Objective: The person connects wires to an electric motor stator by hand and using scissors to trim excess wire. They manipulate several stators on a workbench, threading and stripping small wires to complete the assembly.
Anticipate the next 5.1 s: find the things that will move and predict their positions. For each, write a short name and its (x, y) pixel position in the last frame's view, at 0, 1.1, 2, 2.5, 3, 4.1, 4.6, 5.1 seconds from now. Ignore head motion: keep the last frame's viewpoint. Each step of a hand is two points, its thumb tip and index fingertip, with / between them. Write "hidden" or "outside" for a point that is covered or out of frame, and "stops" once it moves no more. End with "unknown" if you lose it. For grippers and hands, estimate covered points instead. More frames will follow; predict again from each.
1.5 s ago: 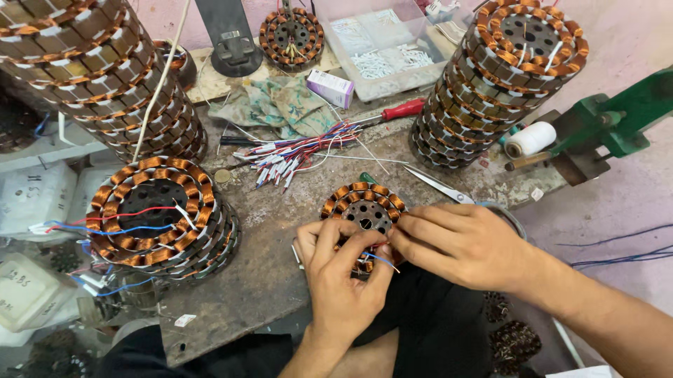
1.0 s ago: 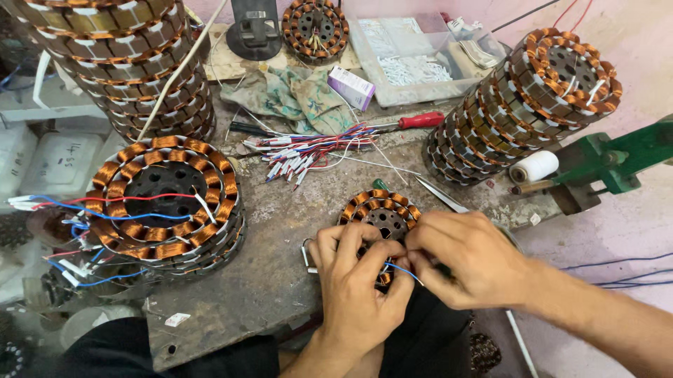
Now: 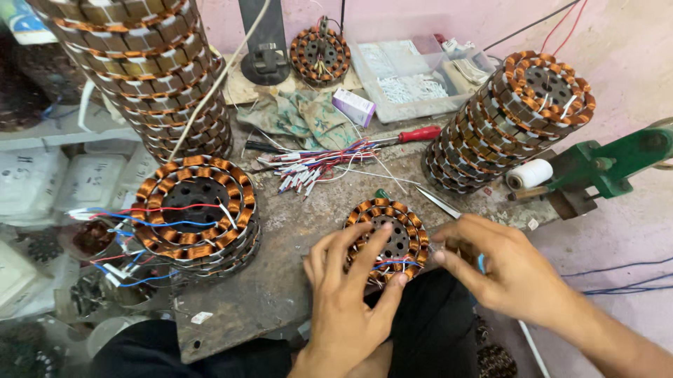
red, blue and black lead wire set: (387, 261) (391, 258) (374, 223) (367, 214) (361, 212) (370, 213) (365, 208) (357, 207)
left hand: (401, 280)/(386, 233) (369, 266)/(367, 238) (349, 203)/(353, 192) (338, 203)/(342, 192) (385, 258)/(387, 249) (393, 268)/(396, 258) (393, 265)/(394, 254) (386, 260)/(384, 248)
right hand: (439, 262)/(436, 239) (426, 257)/(425, 243) (388, 272)/(395, 262) (413, 297)/(383, 272) (422, 274)/(408, 253) (415, 260)/(415, 251) (412, 254)/(412, 247) (409, 257)/(414, 249)

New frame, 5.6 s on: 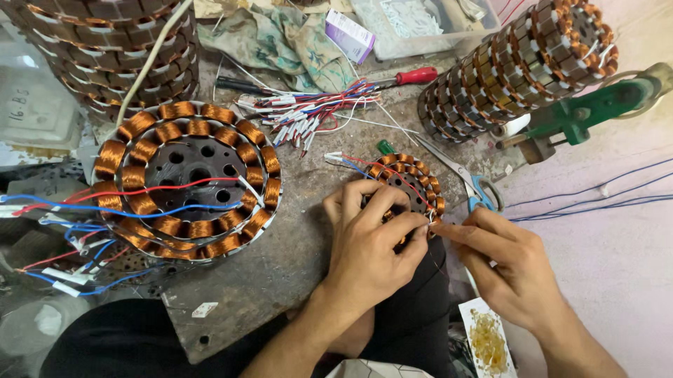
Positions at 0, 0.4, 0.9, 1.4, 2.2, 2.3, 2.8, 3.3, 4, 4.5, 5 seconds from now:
right hand: (466, 251)/(441, 228) (458, 230)/(443, 225) (447, 226)/(452, 216) (441, 219)/(446, 210) (439, 243)/(444, 232) (440, 243)/(443, 231) (438, 246)/(442, 236) (440, 241)/(443, 231) (437, 239)/(443, 228) (442, 240)/(448, 230) (442, 245)/(446, 235)

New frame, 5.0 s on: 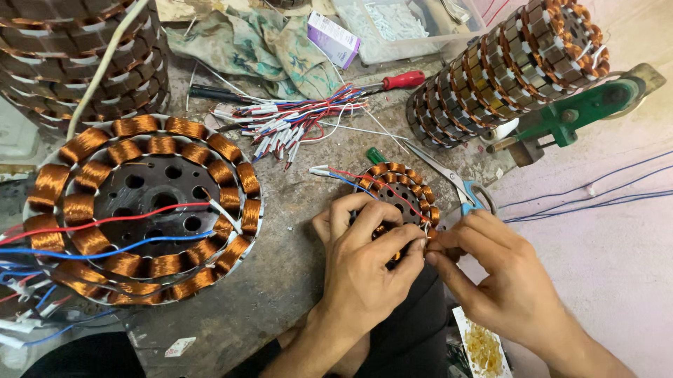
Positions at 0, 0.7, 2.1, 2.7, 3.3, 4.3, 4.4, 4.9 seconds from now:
copper-wound motor stator: (394, 207) (393, 207) (393, 207) (399, 209) (400, 209) (416, 224) (419, 227) (422, 221)
blue-handled scissors: (454, 178) (454, 178) (454, 178) (454, 178) (454, 178) (460, 190) (457, 188) (415, 325)
red, blue and black lead wire set: (370, 183) (367, 182) (367, 183) (374, 185) (373, 184) (386, 192) (393, 195) (400, 190)
right hand: (436, 259)/(440, 248) (434, 238)/(442, 227) (434, 242)/(442, 231) (442, 257)/(446, 244) (441, 240)/(448, 230) (475, 222)/(481, 198) (472, 231)/(480, 210) (467, 334)/(427, 344)

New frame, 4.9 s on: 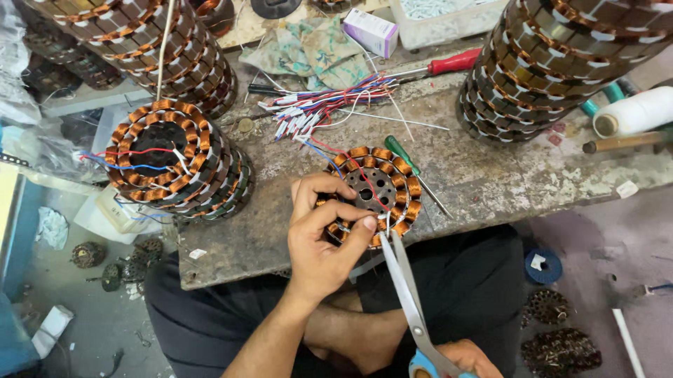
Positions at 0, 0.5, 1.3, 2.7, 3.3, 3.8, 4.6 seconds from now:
copper-wound motor stator: (370, 196) (372, 197) (374, 197) (370, 192) (370, 193) (373, 191) (366, 213)
blue-handled scissors: (419, 330) (421, 311) (530, 227) (520, 185) stops
red, blue and black lead wire set: (343, 162) (344, 163) (351, 164) (345, 160) (346, 158) (341, 159) (346, 187)
left hand: (371, 222)/(366, 217) (371, 223)/(369, 215) (373, 224)/(371, 214) (362, 224)/(356, 210) (362, 224)/(357, 209) (362, 224)/(357, 207) (305, 214)/(316, 171)
right hand: (485, 370)/(437, 360) (478, 359)/(437, 363) (541, 279)/(560, 254) (397, 220)/(395, 212) (391, 220)/(396, 211) (401, 242)/(372, 214) (415, 341)/(411, 328)

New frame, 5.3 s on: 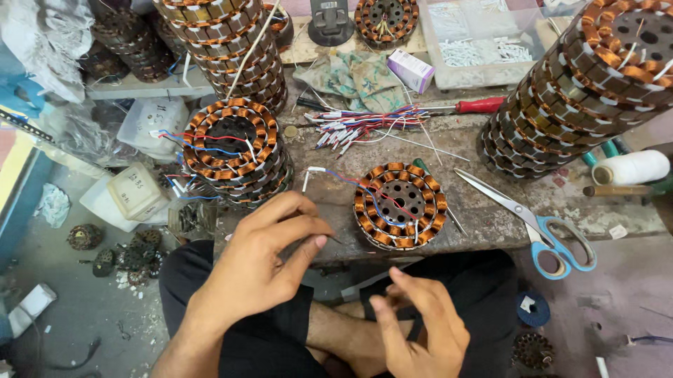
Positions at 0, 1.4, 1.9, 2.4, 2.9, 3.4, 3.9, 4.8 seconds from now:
copper-wound motor stator: (400, 206) (359, 189) (367, 189) (369, 189) (368, 190) stops
red, blue and black lead wire set: (365, 190) (367, 169) (373, 169) (373, 173) stops
left hand: (320, 242)/(325, 231) (360, 222)/(365, 208) (362, 231)/(369, 219) (371, 229)/(374, 215) (371, 233)/(373, 222) (368, 230)/(367, 221) stops
right hand: (375, 297)/(394, 271) (401, 252)/(377, 219) (391, 223)/(388, 209) (402, 228)/(402, 220) (401, 222)/(406, 211) (408, 261)/(391, 239) (428, 268)/(407, 239) (400, 235)/(404, 227)

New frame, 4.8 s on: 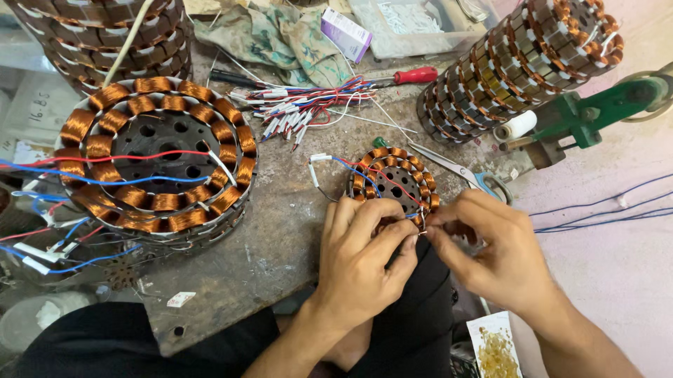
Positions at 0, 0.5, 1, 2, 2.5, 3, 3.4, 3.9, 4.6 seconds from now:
right hand: (433, 234)/(436, 225) (429, 239)/(432, 230) (430, 249)/(435, 239) (433, 232)/(438, 222) (429, 244)/(436, 235) (435, 253)/(440, 241) (434, 257)/(437, 247) (433, 252)/(440, 242) (432, 247)/(438, 239)

